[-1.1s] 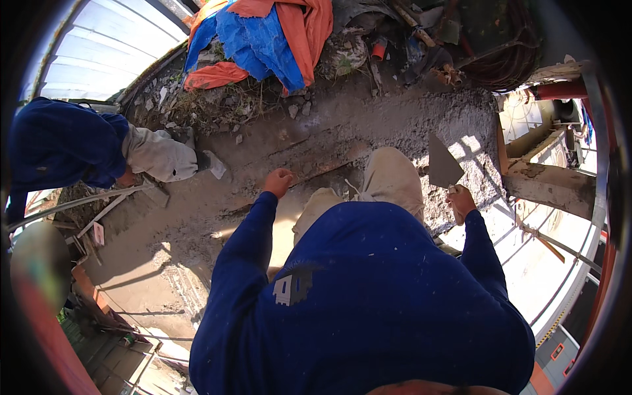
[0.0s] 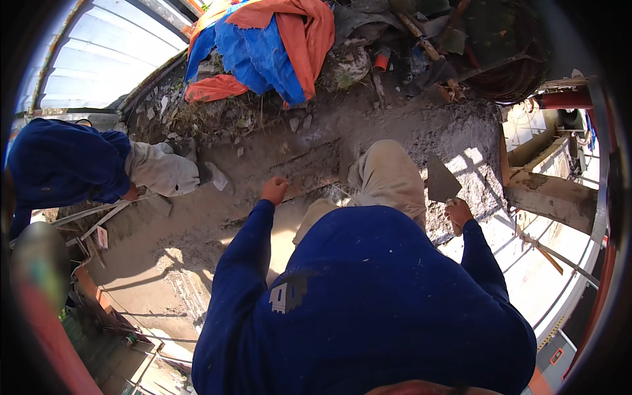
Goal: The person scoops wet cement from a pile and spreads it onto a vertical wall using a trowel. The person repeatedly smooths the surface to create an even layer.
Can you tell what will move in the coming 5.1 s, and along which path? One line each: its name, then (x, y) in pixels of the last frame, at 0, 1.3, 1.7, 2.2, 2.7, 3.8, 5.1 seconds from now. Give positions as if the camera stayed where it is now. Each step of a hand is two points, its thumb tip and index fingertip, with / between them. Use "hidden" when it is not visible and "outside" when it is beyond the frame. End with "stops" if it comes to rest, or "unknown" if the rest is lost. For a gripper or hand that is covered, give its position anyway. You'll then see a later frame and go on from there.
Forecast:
pointed metal trowel: (442, 182) (428, 98) (427, 92) (432, 112) (437, 134) (384, 211) (353, 193)
left hand: (288, 184)/(287, 182) (278, 139)/(276, 139) (280, 123)/(278, 125) (285, 101)/(283, 103) (310, 70)/(308, 73) (357, 58)/(356, 61) (428, 63)/(430, 70)
right hand: (447, 209)/(447, 206) (441, 121)/(439, 122) (437, 116)/(435, 118) (436, 136)/(435, 137) (437, 157)/(434, 156) (362, 212)/(355, 215) (342, 169)/(339, 171)

